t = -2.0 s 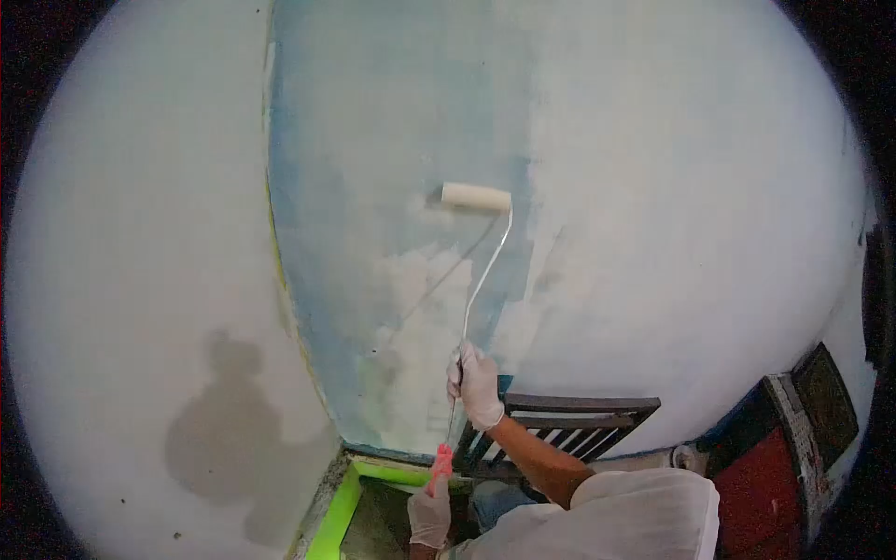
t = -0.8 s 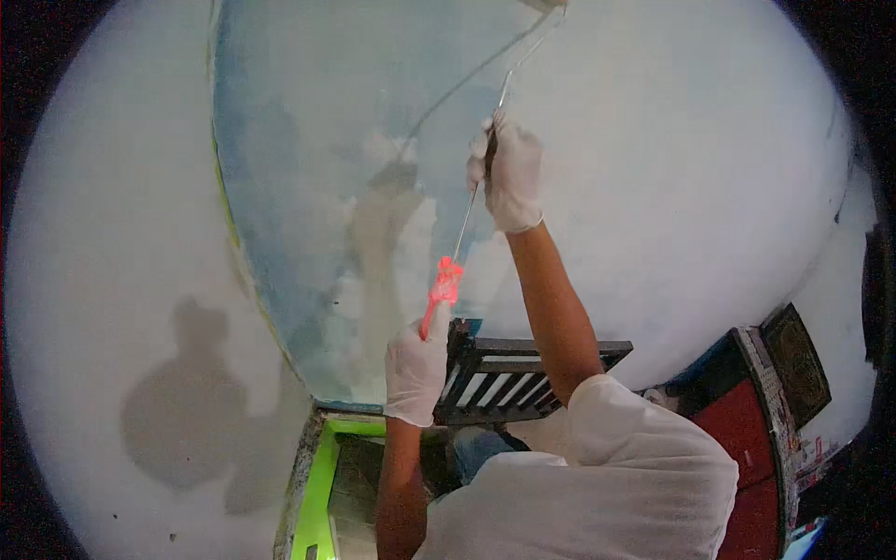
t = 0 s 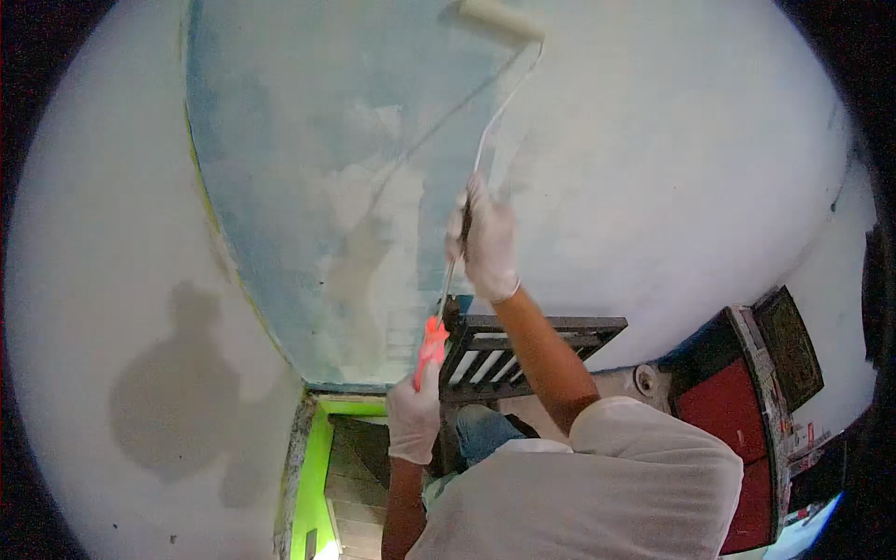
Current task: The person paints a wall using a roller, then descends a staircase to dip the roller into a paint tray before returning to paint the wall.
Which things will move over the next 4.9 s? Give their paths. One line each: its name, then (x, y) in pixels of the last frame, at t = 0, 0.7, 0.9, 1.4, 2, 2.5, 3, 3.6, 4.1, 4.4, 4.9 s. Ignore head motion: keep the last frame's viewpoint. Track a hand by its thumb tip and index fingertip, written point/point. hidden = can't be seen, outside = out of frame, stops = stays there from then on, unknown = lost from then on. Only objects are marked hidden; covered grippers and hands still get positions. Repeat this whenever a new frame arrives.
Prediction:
long paint roller with pink handle: (473, 182) (479, 212) (477, 210) (416, 373) (378, 266) (380, 198) (386, 349) (377, 293) (365, 195) (355, 282) (355, 267)
left hand: (431, 371)/(428, 391) (437, 387)/(435, 408) (436, 379)/(434, 397) (405, 495)/(416, 506) (366, 412)/(371, 436) (381, 381)/(387, 402) (395, 474)/(397, 483) (382, 433)/(387, 448) (372, 397)/(358, 382) (363, 434)/(359, 445) (358, 433)/(351, 446)
right hand: (478, 190)/(458, 221) (485, 213)/(466, 239) (478, 214)/(464, 239) (416, 386)/(407, 408) (370, 280)/(370, 298) (368, 217)/(369, 216) (390, 348)/(385, 381) (377, 300)/(373, 330) (370, 180)/(361, 220) (353, 286)/(352, 314) (355, 264)/(346, 293)

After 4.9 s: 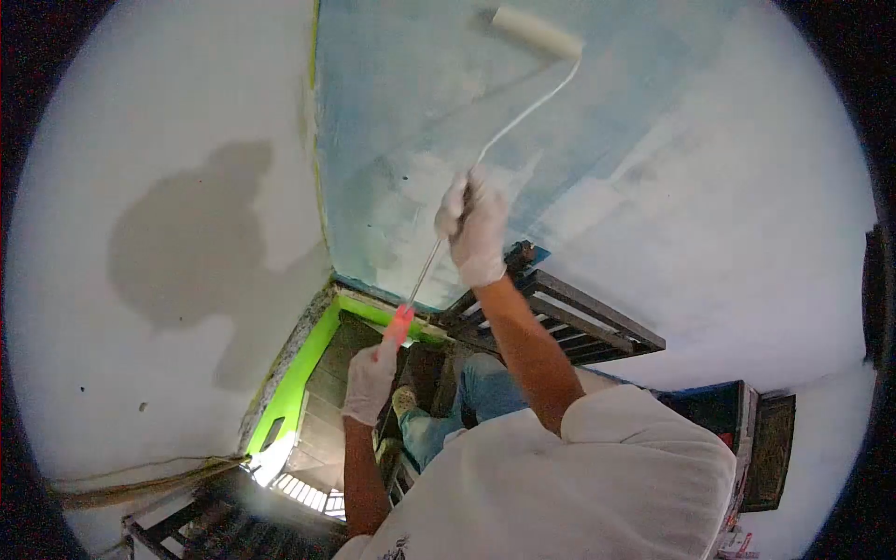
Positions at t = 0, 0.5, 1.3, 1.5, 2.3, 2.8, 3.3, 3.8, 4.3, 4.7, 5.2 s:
long paint roller with pink handle: (472, 174) (404, 294) (399, 204) (395, 263) (405, 256) (378, 165) (377, 160) (366, 137) (342, 240) (320, 20) (302, 192)
left hand: (395, 348)/(379, 358) (357, 425)/(358, 442) (326, 386)/(326, 397) (326, 420)/(330, 427) (356, 432)/(351, 434) (309, 392)/(319, 398) (306, 367)/(306, 379) (290, 349)/(292, 372) (294, 403)/(296, 426) (209, 291)/(223, 326) (236, 381)/(246, 403)
right hand: (479, 170)/(457, 197) (411, 286)/(398, 308) (409, 187)/(396, 216) (401, 249)/(394, 273) (410, 237)/(402, 262) (393, 146)/(373, 177) (392, 143)/(372, 170) (374, 118)/(363, 141) (352, 215)/(339, 233) outside/(329, 12) (319, 164)/(304, 188)

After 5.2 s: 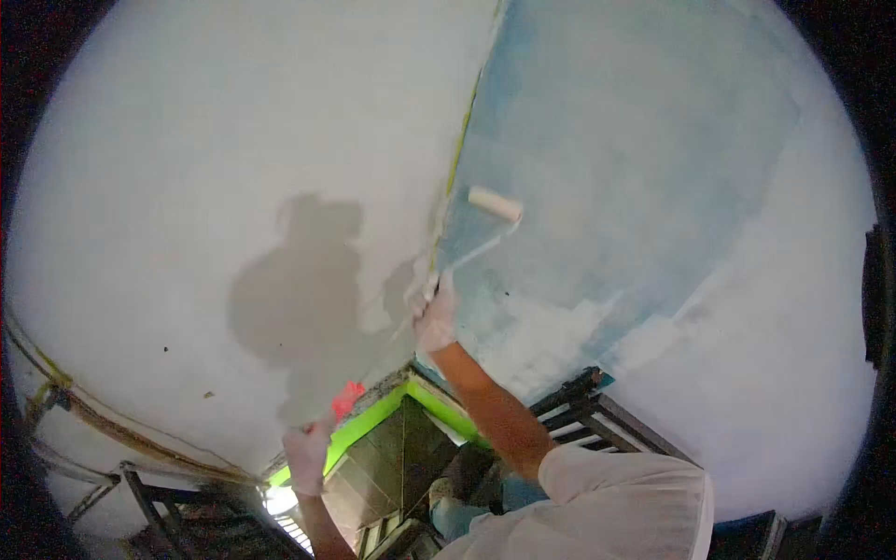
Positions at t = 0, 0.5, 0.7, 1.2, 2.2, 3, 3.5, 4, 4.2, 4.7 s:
long paint roller with pink handle: (434, 286) (426, 256) (408, 335) (463, 226) (508, 415) (526, 391) (516, 391) (573, 328) (526, 378) (639, 365)
left hand: (328, 413)/(324, 434) (314, 389)/(309, 412) (317, 424)/(306, 439) (342, 391)/(334, 417) (443, 512)/(436, 518) (436, 514)/(428, 513) (433, 506)/(425, 511) (462, 480)/(453, 480) (441, 502)/(437, 502) (501, 482)/(495, 482)
right hand: (450, 267)/(435, 283) (442, 231)/(428, 247) (425, 308)/(413, 323) (481, 206)/(466, 224) (532, 392)/(517, 410) (547, 375)/(530, 390) (535, 375)/(516, 390) (592, 317)/(575, 333) (544, 364)/(526, 379) (675, 358)/(656, 369)

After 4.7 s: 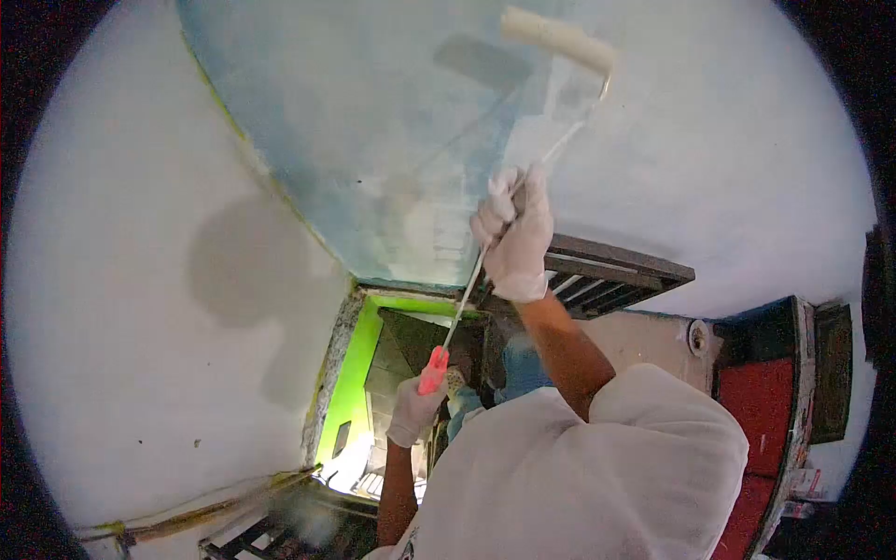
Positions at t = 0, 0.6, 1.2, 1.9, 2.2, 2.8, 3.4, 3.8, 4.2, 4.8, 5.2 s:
long paint roller with pink handle: (514, 189) (466, 267) (463, 267) (466, 266) (525, 150) (504, 186) (720, 313) (738, 380) (705, 465) (595, 502) (587, 511)
left hand: (441, 380)/(439, 380) (448, 426)/(445, 434) (438, 425)/(434, 432) (437, 423)/(432, 432) (458, 367)/(450, 378) (451, 388)/(443, 395) (600, 361)/(597, 351) (695, 377)/(685, 370) (700, 431)/(693, 426) (696, 331)/(690, 327) (747, 370)/(742, 364)
right hand: (541, 165)/(511, 192) (466, 247)/(459, 270) (474, 248)/(460, 271) (469, 243)/(459, 267) (541, 130)/(523, 160) (527, 161)/(509, 186) (749, 318)/(736, 308) (706, 370)/(693, 367) (694, 427)/(691, 421) (604, 486)/(604, 474) (602, 498)/(605, 494)

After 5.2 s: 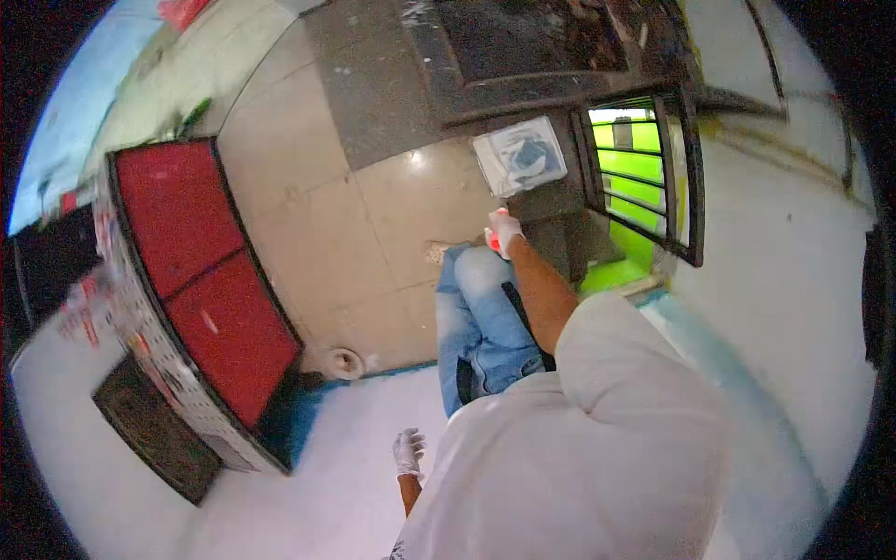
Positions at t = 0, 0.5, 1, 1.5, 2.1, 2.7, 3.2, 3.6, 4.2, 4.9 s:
long paint roller with pink handle: (504, 193) (495, 172) (481, 178) (471, 186) (520, 170) (495, 197) (496, 230) (577, 330) (635, 374) (705, 324)
left hand: (406, 429)/(415, 428) (321, 363)/(326, 364) (268, 312)/(272, 318) (216, 307)/(221, 313) (263, 274)/(265, 288) (254, 283)/(256, 292) (268, 233)/(273, 239) (405, 253)/(395, 259) (648, 380)/(629, 373) (697, 314)/(689, 309)
right hand: (491, 213)/(492, 220) (482, 183)/(468, 191) (455, 189)/(444, 202) (432, 198)/(432, 210) (496, 176)/(488, 183) (475, 215)/(456, 226) (475, 247)/(469, 252) (559, 347)/(554, 351) (613, 384)/(594, 390) (698, 328)/(688, 318)

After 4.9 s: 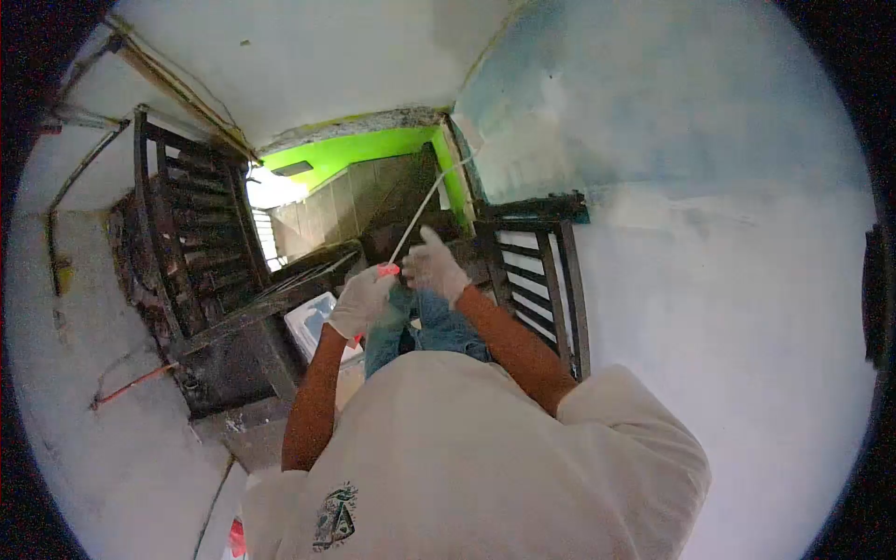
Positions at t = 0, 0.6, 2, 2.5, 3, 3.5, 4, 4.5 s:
long paint roller with pink handle: (414, 224) (451, 219) (447, 205) (453, 199) (455, 202) (460, 207) (464, 182) (483, 193)
left hand: (391, 279)/(392, 277) (434, 235)/(430, 250) (404, 228)/(394, 221) (434, 197)/(422, 202) (408, 217)/(396, 208) (367, 254)/(358, 242) (389, 206)/(379, 206) (342, 256)/(339, 247)
right hand: (424, 233)/(411, 256) (473, 193)/(469, 193) (480, 191)/(482, 200) (473, 191)/(474, 194) (493, 188)/(495, 199) (534, 181)/(529, 197) (520, 166)/(519, 174) (591, 164)/(583, 186)

